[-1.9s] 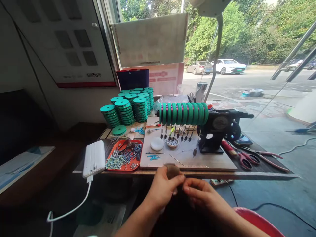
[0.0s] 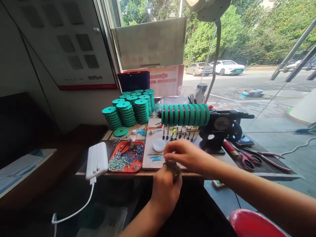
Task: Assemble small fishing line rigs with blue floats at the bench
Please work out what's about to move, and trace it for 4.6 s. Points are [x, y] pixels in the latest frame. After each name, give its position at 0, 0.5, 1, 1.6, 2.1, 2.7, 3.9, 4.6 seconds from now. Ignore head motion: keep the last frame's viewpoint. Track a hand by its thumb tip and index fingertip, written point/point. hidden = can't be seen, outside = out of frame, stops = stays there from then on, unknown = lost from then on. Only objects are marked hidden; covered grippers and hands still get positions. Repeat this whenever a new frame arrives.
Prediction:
left hand: [178, 172]/[182, 176] [184, 173]/[185, 175] [177, 172]/[183, 169] [186, 174]/[182, 174] [190, 178]/[188, 178] [185, 175]/[185, 175] [187, 177]/[183, 176] [193, 179]/[191, 180]
right hand: [169, 158]/[171, 162] [187, 171]/[183, 174] [178, 162]/[179, 171] [194, 183]/[185, 183] [190, 196]/[191, 203] [192, 183]/[188, 182] [196, 191]/[187, 188] [198, 196]/[199, 203]

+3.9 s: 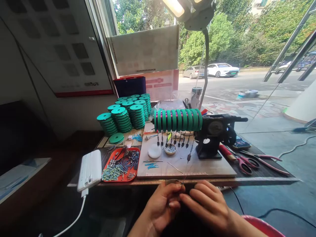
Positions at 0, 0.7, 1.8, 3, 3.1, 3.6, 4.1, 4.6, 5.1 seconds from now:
fishing line rig with dark sinker: [189, 157] [192, 159] [193, 158] [194, 158] stops
left hand: [181, 186]/[178, 185] [187, 188]/[185, 189] [189, 186]/[189, 192] [190, 188]/[191, 192] [191, 189]/[191, 192] [193, 191]/[189, 190] [196, 194]/[192, 190] stops
right hand: [190, 202]/[181, 198] [192, 207]/[194, 214] [192, 189]/[191, 189] [192, 197]/[195, 202] [195, 197]/[197, 202] [198, 193]/[197, 193] [211, 187]/[202, 189] [207, 192]/[198, 192] [204, 194]/[195, 195]

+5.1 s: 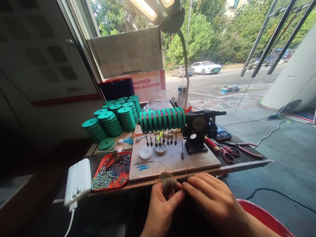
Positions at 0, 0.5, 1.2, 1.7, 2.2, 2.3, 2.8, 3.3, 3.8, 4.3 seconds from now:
left hand: [185, 190]/[182, 189] [185, 191]/[181, 189] [185, 190]/[182, 189] [183, 188]/[179, 188] [177, 199]/[179, 189] [176, 199]/[179, 189] [178, 199]/[180, 190] [183, 194]/[180, 189] [183, 190]/[180, 186] [176, 191]/[176, 185]
right hand: [190, 191]/[183, 192] [190, 190]/[184, 192] [189, 191]/[183, 193] [183, 183]/[182, 186] [180, 185]/[180, 184] [180, 185]/[180, 186] [180, 188]/[175, 192] [178, 187]/[176, 193] [177, 196]/[174, 200] [184, 186]/[185, 194]

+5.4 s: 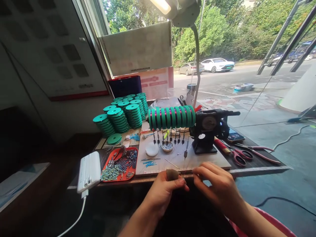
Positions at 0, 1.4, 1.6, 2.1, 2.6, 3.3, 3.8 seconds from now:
fishing line rig with dark sinker: [186, 154] hidden hidden [169, 152] [179, 154] stops
thin metal needle: [151, 159] hidden hidden hidden hidden hidden [173, 191]
left hand: [187, 180]/[184, 183] [153, 165]/[148, 170] [153, 165]/[147, 171] [160, 172]/[157, 175] [172, 178]/[175, 179] [171, 177]/[174, 176] [169, 181]/[170, 180]
right hand: [194, 173]/[193, 178] [147, 166]/[148, 161] [147, 164]/[149, 161] [183, 202]/[174, 206] unknown

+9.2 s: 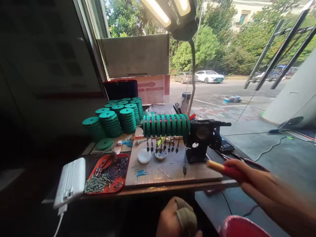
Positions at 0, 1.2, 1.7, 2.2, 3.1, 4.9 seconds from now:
fishing line rig with dark sinker: hidden hidden [192, 167] [177, 166] [179, 170] [177, 168]
red tool with wooden tip: [226, 170] [176, 170] [209, 158] [216, 163] stops
pink-handled scissors: [229, 161] [229, 161] [229, 161] [229, 161] [207, 218] [236, 187]
right hand: [224, 174]/[214, 166] [174, 157]/[181, 168] [203, 157]/[201, 147] [230, 157]/[230, 164] [220, 229]/[211, 208] [233, 192]/[235, 192]

